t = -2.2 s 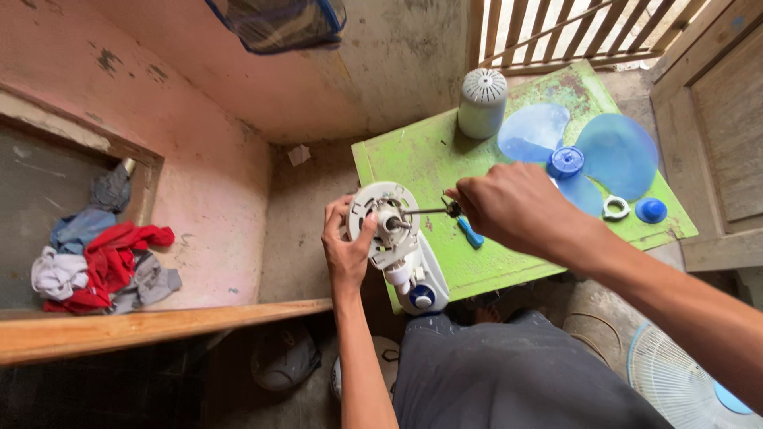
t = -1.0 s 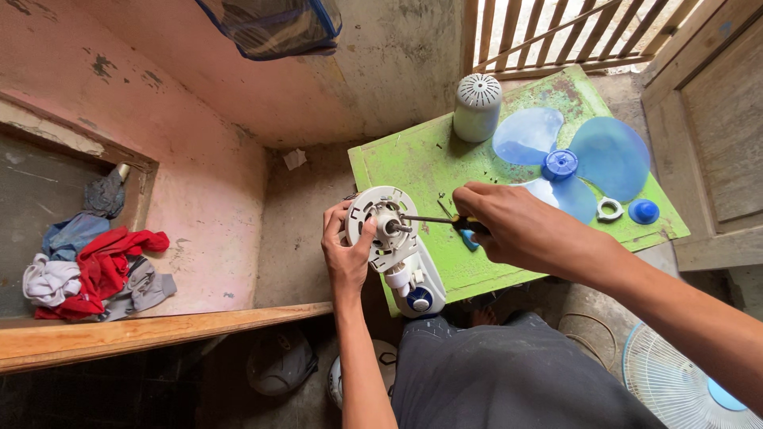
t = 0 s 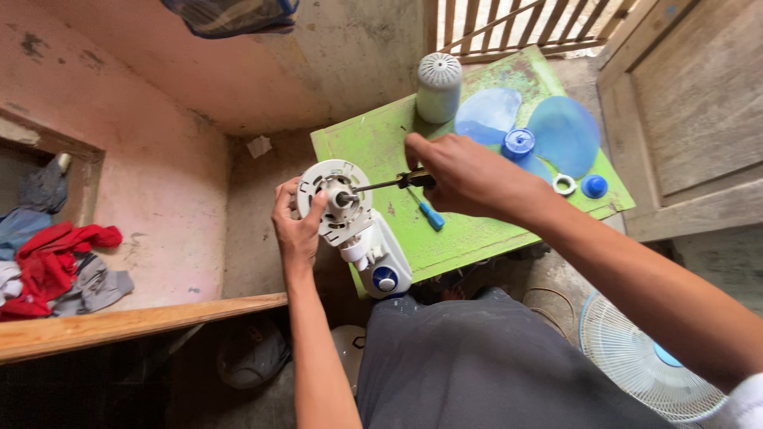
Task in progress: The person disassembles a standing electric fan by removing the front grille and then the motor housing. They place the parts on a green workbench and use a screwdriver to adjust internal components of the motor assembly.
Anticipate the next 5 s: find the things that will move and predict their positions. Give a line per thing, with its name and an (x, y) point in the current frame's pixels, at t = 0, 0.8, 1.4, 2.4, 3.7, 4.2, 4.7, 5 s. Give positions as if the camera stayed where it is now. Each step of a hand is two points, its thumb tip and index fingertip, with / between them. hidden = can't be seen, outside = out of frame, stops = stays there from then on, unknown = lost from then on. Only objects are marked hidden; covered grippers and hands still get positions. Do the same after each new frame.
black-handled screwdriver: (399, 181) (400, 183) (402, 183) (407, 184) (416, 192) (421, 187) (418, 183) (414, 182)
white fan body with motor assembly: (341, 211) (343, 212) (347, 210) (349, 215) (353, 213) (359, 211) (362, 210) (356, 211)
left hand: (324, 192)/(313, 185) (326, 194)/(318, 190) (331, 195)/(325, 190) (337, 197)/(328, 193) (337, 195)/(330, 190) (344, 189)/(335, 186) (348, 193)/(340, 189) (343, 195)/(333, 191)
right hand: (421, 194)/(414, 160) (408, 188)/(436, 189) (415, 185)/(437, 184) (419, 192)/(430, 181) (417, 187)/(437, 199) (441, 194)/(435, 183) (426, 178)/(433, 177) (424, 184)/(431, 177)

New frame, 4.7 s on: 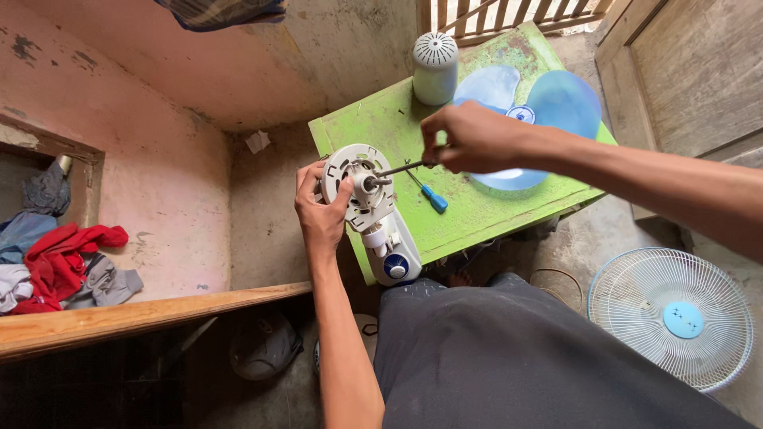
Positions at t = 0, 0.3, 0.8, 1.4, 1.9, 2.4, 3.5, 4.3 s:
black-handled screwdriver: (420, 164) (416, 163) (413, 159) (400, 168) (402, 165) (398, 163) (415, 141) (377, 165)
white fan body with motor assembly: (364, 195) (358, 198) (354, 198) (354, 200) (356, 199) (354, 198) stops
left hand: (349, 179)/(341, 175) (344, 182)/(333, 178) (336, 181)/(328, 173) (339, 184)/(332, 181) (339, 184)/(333, 180) (337, 182)/(329, 176) (322, 183)/(324, 171) (317, 185)/(316, 193)
right hand: (428, 158)/(435, 158) (427, 164)/(433, 157) (435, 169)/(433, 159) (416, 175)/(411, 166) (417, 172)/(414, 163) (413, 169)/(412, 160) (411, 175)/(408, 163) (362, 197)/(383, 187)

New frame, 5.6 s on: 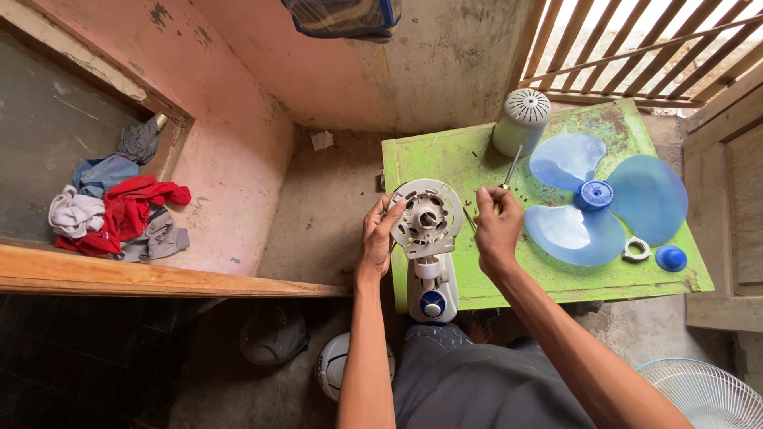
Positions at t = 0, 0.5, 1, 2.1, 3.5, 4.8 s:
black-handled screwdriver: (505, 184) (489, 173) (493, 163) (510, 182) (514, 179) (450, 165)
white fan body with motor assembly: (427, 230) (428, 233) (430, 230) (437, 230) (443, 232) (443, 232)
left hand: (398, 206)/(404, 204) (405, 202)/(414, 208) (405, 200)/(411, 211) (417, 191)/(409, 214) (430, 189)/(424, 192) (434, 186)/(432, 192)
right hand: (480, 190)/(479, 197) (466, 181)/(469, 188) (466, 177)/(470, 182) (484, 188)/(485, 196) (488, 187)/(490, 195) (459, 202)/(454, 192)

